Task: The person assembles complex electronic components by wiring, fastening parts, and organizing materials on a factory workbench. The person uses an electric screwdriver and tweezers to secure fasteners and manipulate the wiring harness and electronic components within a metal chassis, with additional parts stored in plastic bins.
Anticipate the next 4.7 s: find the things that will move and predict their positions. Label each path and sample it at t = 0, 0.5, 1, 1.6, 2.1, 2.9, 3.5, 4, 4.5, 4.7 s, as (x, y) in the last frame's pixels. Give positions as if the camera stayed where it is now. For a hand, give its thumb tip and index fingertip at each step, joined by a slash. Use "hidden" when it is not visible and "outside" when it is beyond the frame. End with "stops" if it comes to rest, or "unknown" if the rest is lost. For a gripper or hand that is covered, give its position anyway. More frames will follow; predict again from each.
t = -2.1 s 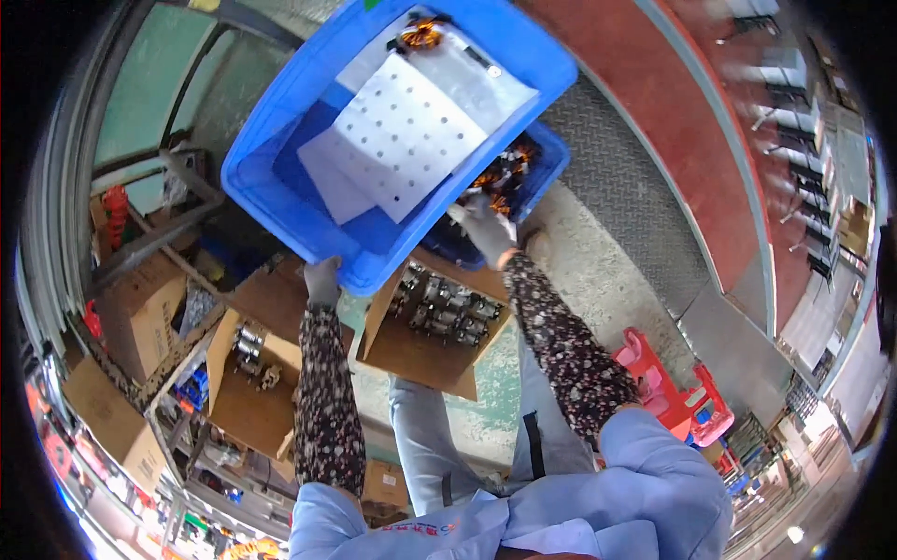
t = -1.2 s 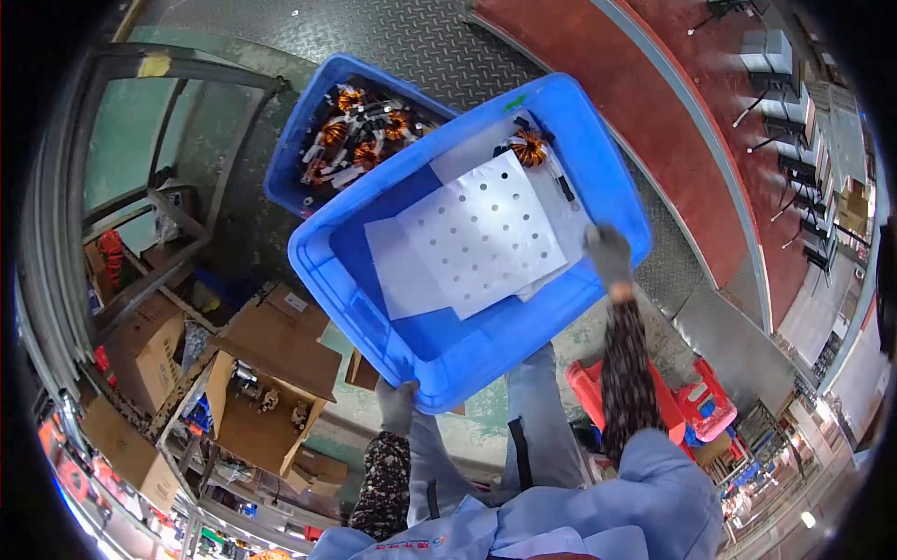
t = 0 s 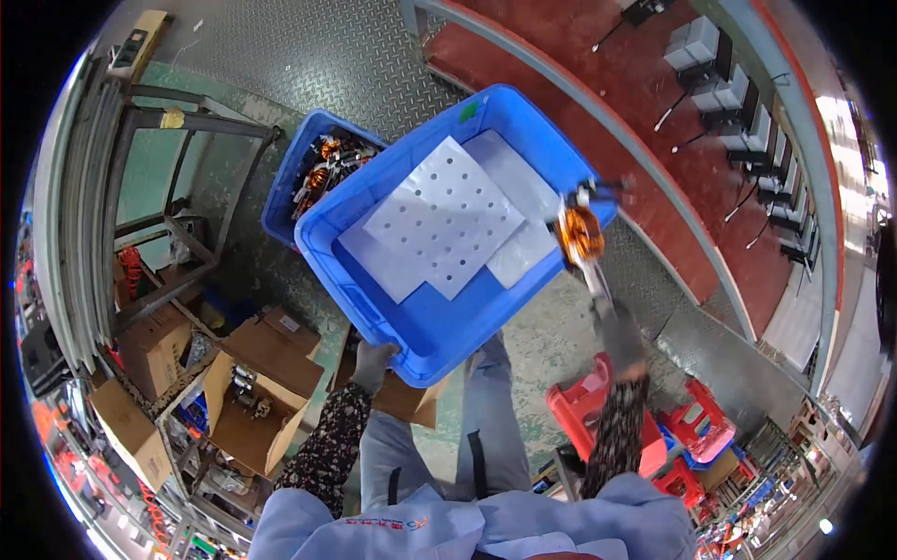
blue plastic bin with white paper liners: (451, 231) (511, 127) (537, 55) stops
copper toroidal coil with sleeved leads: (579, 232) (614, 352) (575, 328) (405, 416) (440, 424) outside outside outside outside outside
ribbed silver metal component: (261, 409) (261, 409) (261, 409) (261, 409) (264, 403) outside outside outside stops
left hand: (393, 349)/(393, 339) (522, 203)/(516, 212) (481, 282)/(480, 284) (267, 399)/(272, 402) (276, 387)/(280, 385) outside outside outside outside outside
right hand: (589, 318)/(592, 301) (628, 401)/(629, 414) (600, 378)/(605, 383) (448, 464)/(455, 472) (472, 463)/(473, 473) outside outside outside outside outside

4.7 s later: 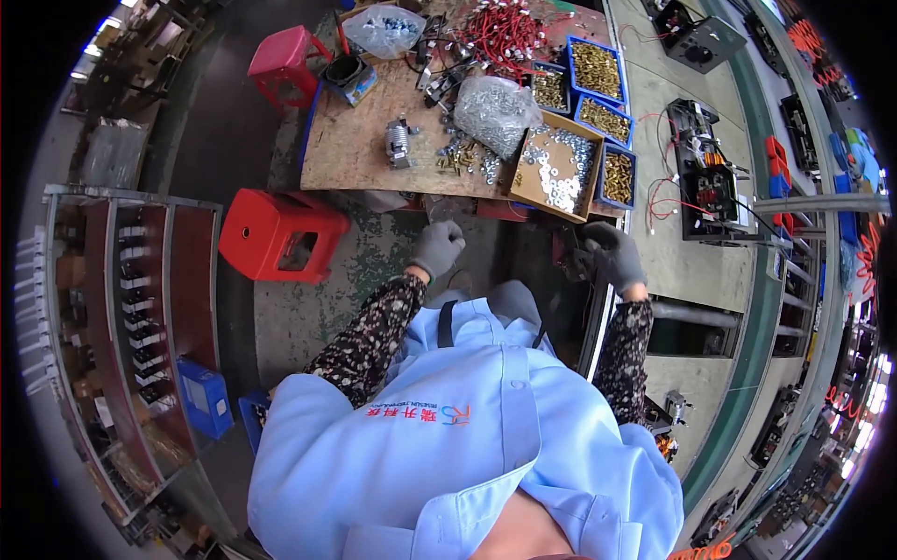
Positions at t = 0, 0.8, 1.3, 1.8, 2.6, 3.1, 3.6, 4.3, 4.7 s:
small bunch of screws and washers: (465, 161) (464, 164) (464, 163) (542, 300) (578, 441) hidden hidden hidden hidden
left hand: (461, 240)/(457, 235) (451, 181)/(459, 169) (455, 179)/(458, 169) (437, 169)/(429, 163) (416, 133)/(412, 123) (391, 124)/(398, 139) (555, 302)/(559, 297) (564, 443)/(574, 441) (596, 367)/(596, 364)
right hand: (590, 242)/(586, 230) (472, 185)/(471, 178) (472, 181)/(473, 176) (537, 301)/(542, 297) (581, 432)/(581, 439) (572, 428)/(575, 426) (567, 435)/(574, 435) (558, 446)/(565, 450) (558, 447)/(560, 451)

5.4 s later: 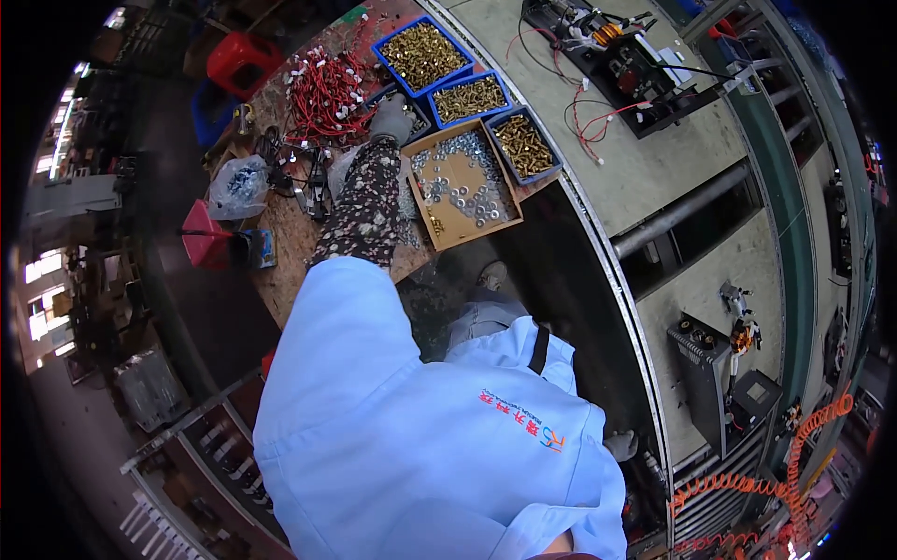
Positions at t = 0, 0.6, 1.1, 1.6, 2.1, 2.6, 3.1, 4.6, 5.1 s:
silver power screwdriver with orange coiled hose: (638, 495) (638, 495) (638, 495) (638, 495) (661, 477) (653, 473) (619, 489) (650, 435) (647, 430)
left hand: (413, 116)/(401, 103) (388, 111)/(398, 110) (385, 120)/(389, 114) (424, 120)/(432, 116) (635, 346)/(639, 346) (630, 369)/(640, 370) (637, 392)/(639, 391) (676, 319)/(677, 313) (713, 350)/(720, 344)
right hand: (630, 430)/(636, 433) (621, 418)/(627, 418) (604, 431)/(608, 430) (570, 438)/(573, 438) (635, 451)/(646, 457) (634, 470)/(633, 469) (595, 506)/(597, 493) (605, 416)/(608, 416) (607, 420)/(608, 420)

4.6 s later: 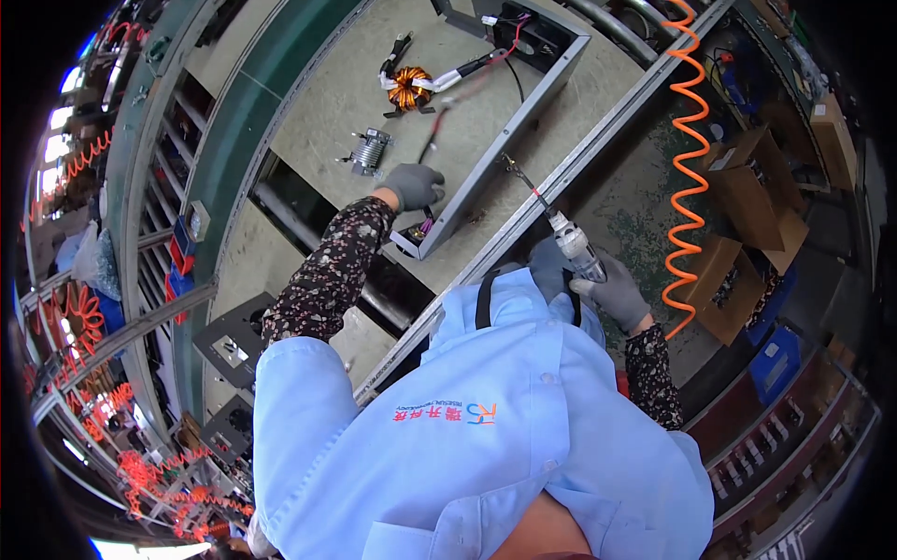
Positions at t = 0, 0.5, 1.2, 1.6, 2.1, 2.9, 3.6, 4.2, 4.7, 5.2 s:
copper toroidal coil with sleeved leads: (409, 88) (405, 92) (390, 92) (471, 144) (487, 151) (498, 156) (485, 143) stops
silver power screwdriver with orange coiled hose: (576, 248) (574, 248) (579, 248) (592, 247) (599, 247) (597, 241) (583, 231) (579, 232) (586, 234) (590, 244)
left hand: (439, 194)/(435, 182) (455, 91)/(443, 80) (342, 61)/(362, 69) (471, 115)/(466, 122) (492, 127)/(480, 132) (500, 136)/(483, 131) (528, 183)/(520, 170) (522, 183)/(516, 172) (490, 205)/(484, 198) (506, 174)/(509, 165)
right hand: (574, 283)/(581, 258) (575, 290)/(582, 265) (583, 294)/(588, 266) (602, 292)/(605, 267) (607, 294)/(608, 263) (604, 290)/(608, 258) (584, 272)/(592, 247) (581, 268)/(587, 244) (591, 276)/(592, 249) (596, 289)/(597, 258)

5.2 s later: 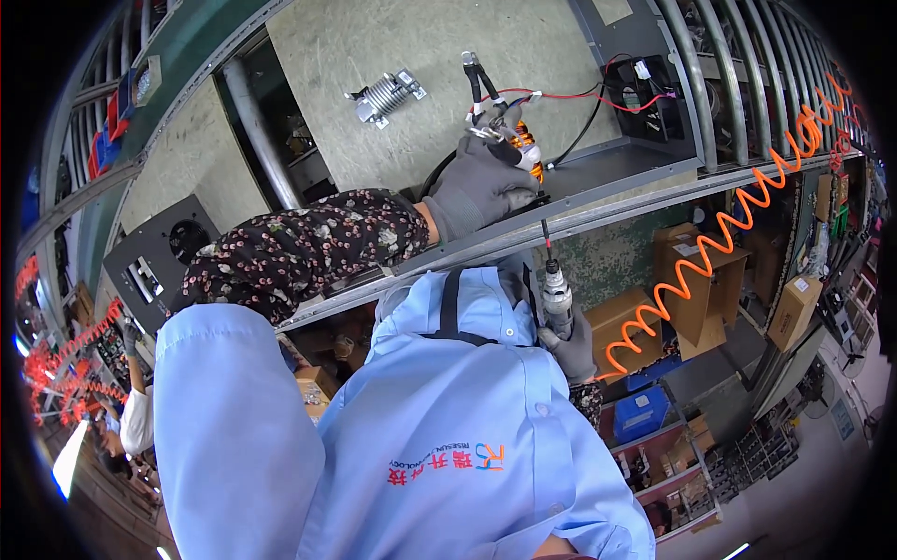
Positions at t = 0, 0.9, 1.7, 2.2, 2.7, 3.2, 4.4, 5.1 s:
copper toroidal coil with sleeved leads: (523, 153) (528, 151) (517, 142) (528, 135) (528, 135) (528, 135) (463, 72) (478, 78)
silver power screwdriver with orange coiled hose: (556, 298) (554, 294) (552, 281) (563, 283) (546, 289) (532, 299) (517, 258) (514, 238)
dark gray metal chassis with fan and wires: (549, 196) (549, 196) (547, 184) (552, 152) (552, 152) (552, 152) (487, 105) (497, 113)
left hand: (526, 206)/(533, 197) (512, 189)/(539, 181) (491, 180)/(522, 170) (565, 161)/(563, 138) (548, 151)/(552, 145) (531, 188)/(538, 187) (442, 85)/(427, 79) (479, 102)/(480, 68)
right hand: (539, 333)/(551, 302) (537, 328)/(548, 298) (537, 319)/(548, 287) (545, 310)/(557, 296) (523, 315)/(540, 299) (508, 330)/(532, 311) (502, 295)/(521, 267) (501, 268)/(514, 252)

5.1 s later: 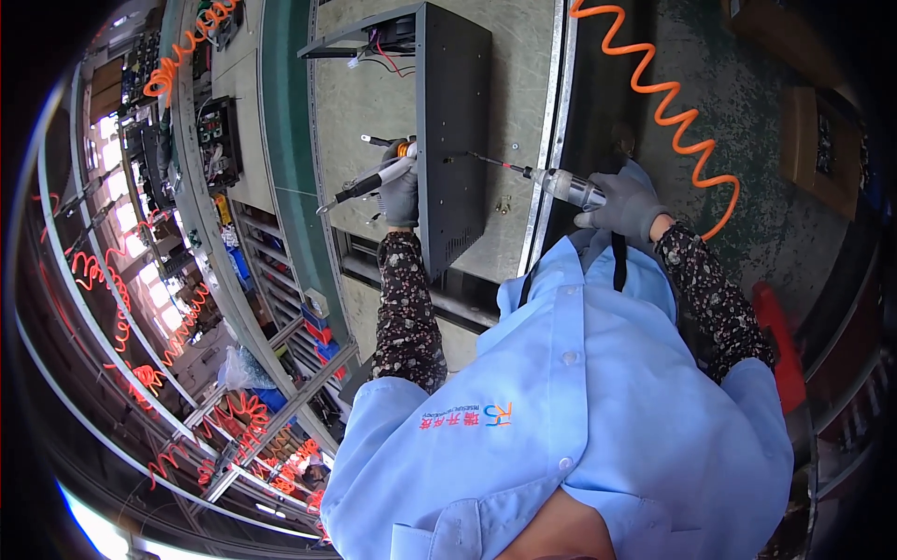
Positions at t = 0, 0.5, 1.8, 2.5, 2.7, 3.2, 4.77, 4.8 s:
left hand: (422, 158)/(406, 141) (425, 162)/(406, 143) (435, 158)/(439, 150) (423, 160)/(433, 150) (422, 159)/(431, 149) (428, 163)/(432, 152) stops
right hand: (582, 222)/(593, 197) (593, 213)/(603, 186) (602, 215)/(611, 183) (603, 208)/(610, 180) (600, 206)/(609, 181) (590, 209)/(603, 180) (591, 225)/(599, 194) (591, 225)/(600, 194)

